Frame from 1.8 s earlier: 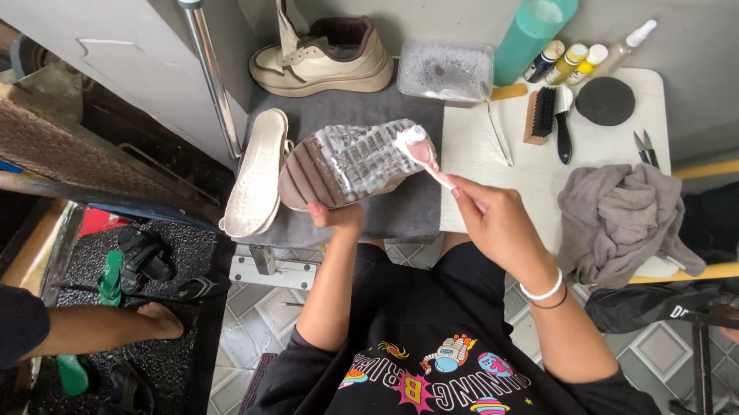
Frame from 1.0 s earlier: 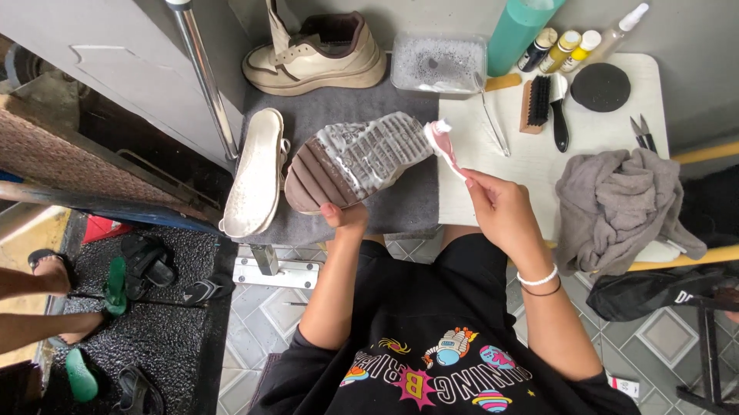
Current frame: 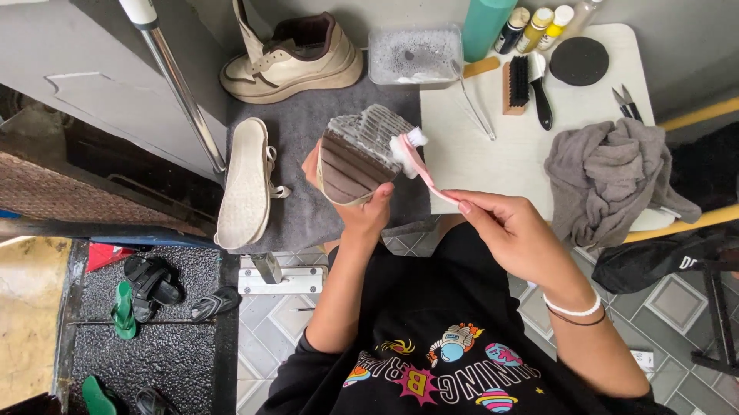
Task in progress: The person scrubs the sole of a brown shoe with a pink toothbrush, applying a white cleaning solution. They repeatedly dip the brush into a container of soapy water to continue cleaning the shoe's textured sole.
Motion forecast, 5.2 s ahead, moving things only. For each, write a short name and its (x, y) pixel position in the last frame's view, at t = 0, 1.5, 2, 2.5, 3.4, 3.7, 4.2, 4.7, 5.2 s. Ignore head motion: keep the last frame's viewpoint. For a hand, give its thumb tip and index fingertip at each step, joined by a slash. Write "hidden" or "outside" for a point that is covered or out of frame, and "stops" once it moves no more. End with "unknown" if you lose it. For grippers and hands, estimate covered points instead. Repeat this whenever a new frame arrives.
beige sneaker with brown ridged sole: (364, 153) (352, 153) (351, 151) (349, 150) (339, 175) stops
pink toothbrush-style brush: (434, 188) (437, 175) (421, 174) (413, 184) (408, 96) (411, 107) (431, 117) (446, 115) (431, 112)
left hand: (390, 185)/(310, 148) (380, 177)/(306, 157) (380, 165)/(302, 157) (378, 166)/(301, 156) (348, 215)/(310, 202) (351, 216)/(307, 205) (350, 217)/(312, 206) (348, 213)/(307, 194) (346, 209)/(309, 191)
right hand: (467, 205)/(443, 192) (450, 194)/(439, 177) (432, 193)/(422, 178) (433, 210)/(417, 192) (414, 120)/(417, 100) (421, 135)/(422, 113) (447, 147)/(444, 122) (475, 131)/(456, 130) (453, 127)/(439, 125)

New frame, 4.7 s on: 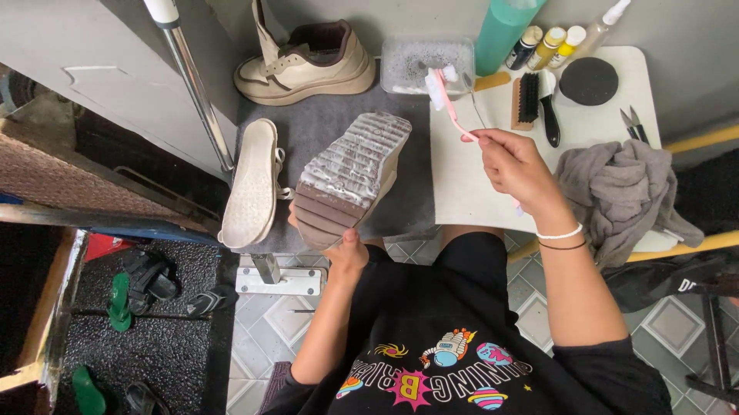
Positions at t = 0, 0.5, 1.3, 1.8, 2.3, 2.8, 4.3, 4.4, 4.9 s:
beige sneaker with brown ridged sole: (351, 179) (352, 179) (356, 152) (358, 149) (362, 148) (363, 141) stops
pink toothbrush-style brush: (457, 123) (443, 120) (432, 135) (426, 142) (405, 123) (400, 176) (425, 146) (422, 155) (446, 139)
left hand: (355, 216)/(314, 195) (353, 211)/(317, 191) (297, 185)/(299, 158) (299, 162)/(309, 134) (301, 155)/(313, 128) (299, 148)/(314, 117) (305, 145)/(316, 114) (302, 143)/(314, 114) (299, 142)/(310, 116)
right hand: (485, 141)/(466, 139) (464, 136)/(450, 133) (459, 159)/(441, 135) (445, 154)/(433, 141) (423, 125)/(406, 120) (418, 175)/(400, 169) (440, 153)/(427, 145) (436, 161)/(423, 153) (463, 146)/(450, 139)

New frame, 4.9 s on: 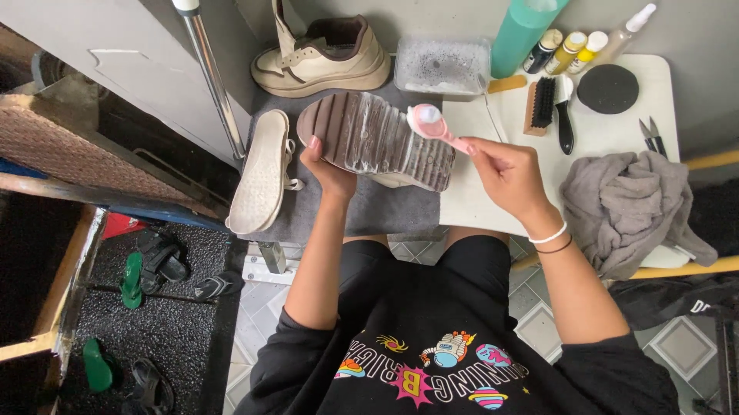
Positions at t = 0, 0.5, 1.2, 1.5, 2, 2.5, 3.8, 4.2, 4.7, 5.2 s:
beige sneaker with brown ridged sole: (375, 138) (374, 138) (371, 138) (371, 138) (366, 138) (364, 137) (365, 162) (367, 162) (367, 161) (386, 145)
pink toothbrush-style brush: (457, 142) (447, 177) (467, 164) (463, 192) (475, 162) (481, 185) (471, 100) (476, 115) (488, 139) (444, 147)
left hand: (312, 136)/(324, 112) (306, 133)/(325, 106) (301, 133)/(315, 105) (301, 132)/(313, 103) (289, 129)/(304, 100) (285, 126)/(301, 102) (294, 178)/(296, 147) (299, 178)/(299, 145) (297, 177)/(297, 148) (327, 144)/(346, 109)
right hand: (473, 150)/(461, 142) (464, 185)/(452, 175) (481, 172)/(473, 164) (475, 198)/(465, 191) (490, 174)/(480, 165) (494, 191)/(482, 183) (476, 116)/(477, 104) (478, 136)/(483, 121) (493, 155)/(496, 143) (462, 163)/(447, 144)

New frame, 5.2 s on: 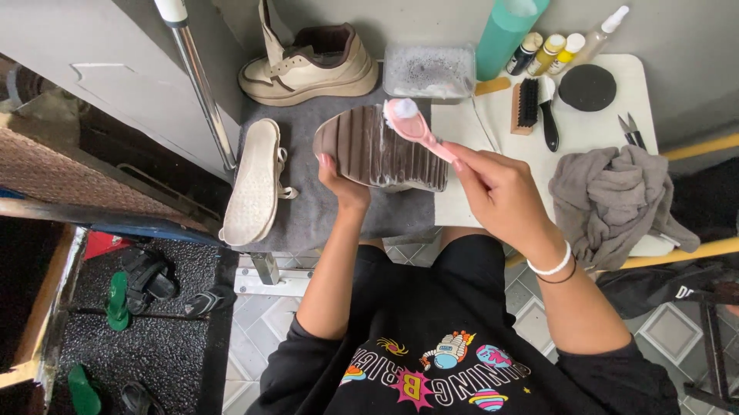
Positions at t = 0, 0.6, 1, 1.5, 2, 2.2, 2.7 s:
beige sneaker with brown ridged sole: (380, 150) (377, 151) (381, 148) (386, 138) (394, 140) stops
pink toothbrush-style brush: (440, 149) (416, 150) (416, 143) (419, 150) (437, 124) (441, 117) (448, 129)
left hand: (322, 151)/(339, 116) (300, 126)/(336, 102) (305, 120)/(338, 95) (314, 108)/(349, 81) (322, 107)/(357, 84) (327, 101)/(364, 77) (324, 106)/(355, 80)
right hand: (459, 163)/(443, 145) (430, 163)/(417, 149) (429, 153)/(417, 141) (431, 155)/(420, 146) (440, 133)/(432, 122) (453, 129)/(446, 119) (456, 141)/(446, 130)

